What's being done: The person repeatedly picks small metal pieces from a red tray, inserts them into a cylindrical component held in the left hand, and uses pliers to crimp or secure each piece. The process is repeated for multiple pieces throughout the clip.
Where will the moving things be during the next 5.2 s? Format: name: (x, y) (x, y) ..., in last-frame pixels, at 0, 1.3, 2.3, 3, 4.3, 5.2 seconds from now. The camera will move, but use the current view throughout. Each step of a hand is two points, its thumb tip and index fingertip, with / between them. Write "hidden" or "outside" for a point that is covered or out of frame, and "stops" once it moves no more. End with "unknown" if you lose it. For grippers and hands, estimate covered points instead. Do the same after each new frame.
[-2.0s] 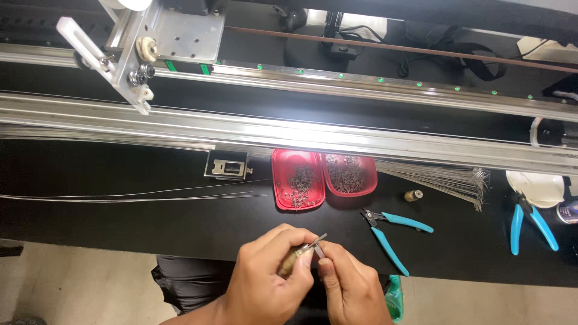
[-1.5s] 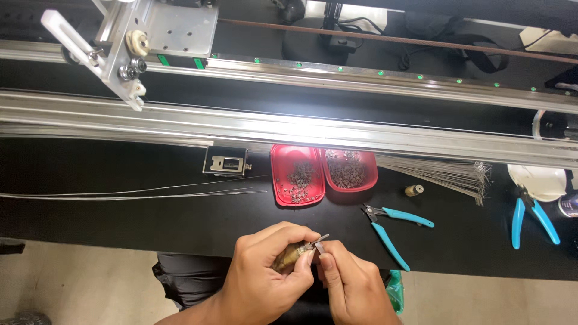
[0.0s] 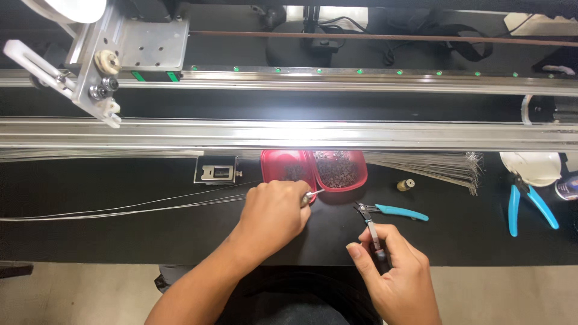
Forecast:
wooden-handled mandrel tool: (307, 198) (265, 207) (292, 245) (281, 248) (286, 252) (289, 253)
black-handled flat-nose pliers: (379, 251) (319, 206) (343, 230) (321, 238) (319, 245) (325, 248)
left hand: (303, 202)/(296, 207) (251, 184)/(290, 190) (308, 242)/(322, 229) (298, 241)/(303, 228) (300, 247)/(308, 233) (303, 253)/(311, 239)
right hand: (353, 246)/(363, 248) (301, 194)/(299, 195) (328, 227)/(327, 226) (324, 248)/(315, 223) (322, 253)/(308, 239) (329, 254)/(316, 253)

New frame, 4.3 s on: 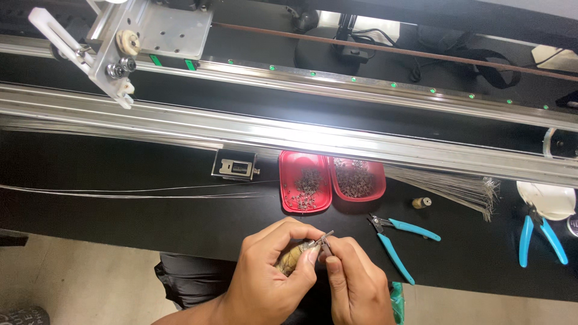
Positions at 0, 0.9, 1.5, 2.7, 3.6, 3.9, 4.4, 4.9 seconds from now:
wooden-handled mandrel tool: (296, 255) (299, 255) (299, 247) (286, 180) (284, 180) (284, 184) (288, 225) (305, 262)
black-handled flat-nose pliers: (328, 252) (333, 255) (343, 255) (357, 265) (352, 270) (351, 270) (370, 252) (381, 259)
left hand: (311, 251)/(320, 238) (313, 258)/(323, 244) (313, 249)/(322, 236) (293, 180)/(280, 187) (290, 184)/(279, 185) (280, 189)/(277, 193) (320, 228)/(319, 216) (333, 271)/(332, 242)
right hand: (331, 260)/(318, 244) (337, 262)/(322, 259) (351, 257)/(328, 266) (345, 267)/(336, 265) (336, 275)/(333, 267) (335, 276)/(332, 267) (344, 248)/(343, 244) (350, 248)/(351, 246)

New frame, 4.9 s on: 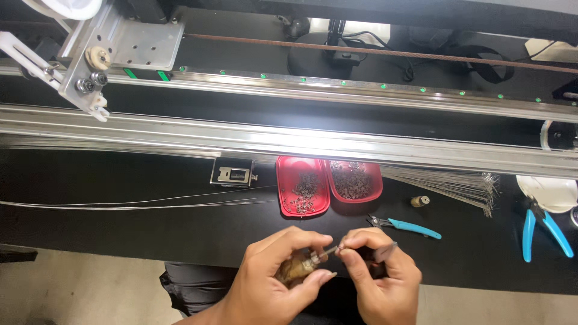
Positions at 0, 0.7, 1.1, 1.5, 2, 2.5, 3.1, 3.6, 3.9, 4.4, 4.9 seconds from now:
wooden-handled mandrel tool: (302, 265) (298, 265) (293, 265) (297, 261) (292, 259) (293, 261) (295, 263) (295, 258) (288, 245) (304, 245) (309, 248)
black-handled flat-nose pliers: (377, 258) (363, 256) (335, 260) (332, 257) (336, 258) (325, 258) (327, 260) (335, 258) (408, 237) (362, 262) hidden
blue-handled flush cutters: (392, 230) (392, 230) (392, 230) (392, 230) (392, 230) (392, 230) (392, 230) (392, 230) (392, 230) (350, 265) (336, 256)
left hand: (330, 273)/(327, 244) (317, 266)/(328, 254) (313, 263)/(328, 247) (311, 261)/(320, 248) (307, 255)/(317, 244) (308, 258)/(319, 249) (309, 266)/(320, 250) (311, 259)/(321, 243) (304, 242)/(306, 231) (311, 248)/(310, 237) (318, 254)/(316, 240)
right hand: (346, 249)/(348, 247) (338, 272)/(346, 218) (341, 271)/(329, 248) (336, 268)/(324, 254) (339, 263)/(323, 255) (328, 266)/(316, 259) (333, 268)/(317, 264) (344, 263)/(325, 271) (378, 253)/(401, 214) (358, 277)/(335, 252) (335, 272)/(328, 236)

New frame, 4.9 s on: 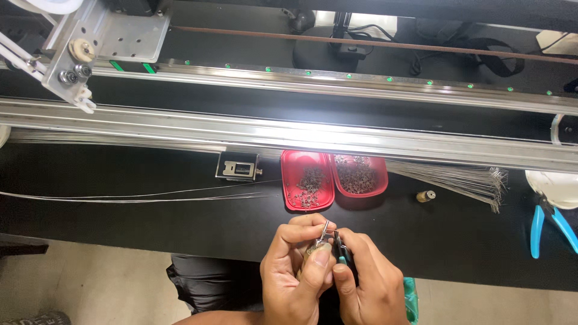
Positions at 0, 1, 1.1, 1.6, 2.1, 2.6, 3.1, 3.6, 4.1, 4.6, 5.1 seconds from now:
wooden-handled mandrel tool: (315, 246) (312, 234) (320, 218) (283, 194) (288, 188) (293, 226) (320, 259) (320, 256) (311, 252) (315, 260) (317, 259)
black-handled flat-nose pliers: hidden hidden hidden (406, 236) (424, 275) (379, 264) (402, 263) (399, 264) (376, 258) (345, 257) (347, 260)
blue-handled flush cutters: (342, 254) (371, 246) (390, 238) (386, 226) stops
left hand: (324, 251)/(322, 237) (331, 229)/(331, 218) (340, 218)/(341, 209) (291, 197)/(295, 185) (289, 193)/(290, 188) (323, 244)/(319, 246) (342, 257)/(356, 233) (339, 254)/(355, 235) (320, 251)/(328, 236) (322, 256)/(332, 241) (318, 260)/(326, 244)
right hand: (341, 269)/(334, 233) (372, 258)/(362, 223) (387, 245)/(386, 215) (369, 240)/(401, 214) (408, 254)/(395, 233) (334, 248)/(335, 230) (365, 240)/(363, 235) (361, 245)/(362, 238) (359, 259)/(364, 224) (350, 268)/(334, 243) (350, 271)/(331, 253)

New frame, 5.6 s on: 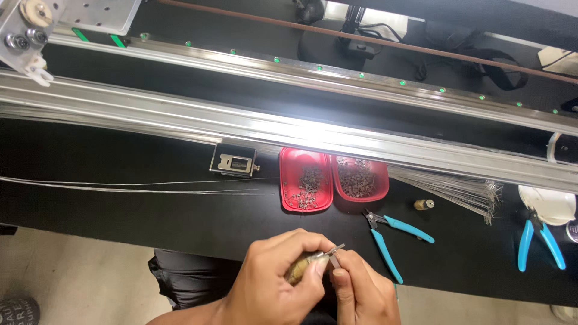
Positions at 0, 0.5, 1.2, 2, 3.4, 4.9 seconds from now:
wooden-handled mandrel tool: (305, 265) (312, 261) (320, 221) (290, 191) (311, 279) (305, 270)
black-handled flat-nose pliers: (336, 263) (335, 261) (369, 265) (347, 280) (378, 266) (338, 265)
left hand: (316, 264)/(331, 255) (325, 261)/(336, 248) (328, 226)/(345, 215) (286, 199)/(285, 194) (337, 281)/(351, 269) (320, 267)/(333, 254)
right hand: (340, 271)/(326, 262) (343, 270)/(329, 264) (381, 266)/(354, 262) (342, 286)/(331, 280) (357, 266)/(353, 267) (343, 274)/(324, 255)

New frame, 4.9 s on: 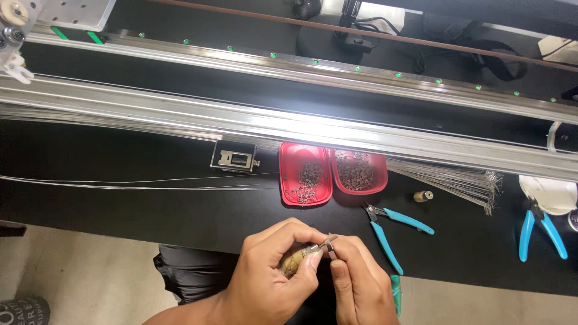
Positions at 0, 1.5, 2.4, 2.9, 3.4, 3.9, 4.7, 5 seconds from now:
wooden-handled mandrel tool: (298, 258) (316, 223) (291, 178) (307, 255) (303, 259) (295, 248) (299, 245) (298, 252)
black-handled flat-nose pliers: (331, 253) (364, 251) (366, 260) (381, 250) (379, 257) (345, 253) (341, 252) (330, 250)
left hand: (313, 254)/(325, 242) (324, 227)/(335, 214) (295, 181)/(296, 173) (333, 262)/(337, 238) (324, 261)/(335, 247) (309, 247)/(322, 237) (312, 243)/(321, 229) (316, 247)/(324, 235)
right hand: (336, 261)/(318, 244) (368, 259)/(349, 262) (343, 257)/(348, 264) (354, 242)/(351, 239) (349, 246)/(345, 244) (337, 261)/(330, 241) (347, 259)/(326, 255) (335, 257)/(318, 241)

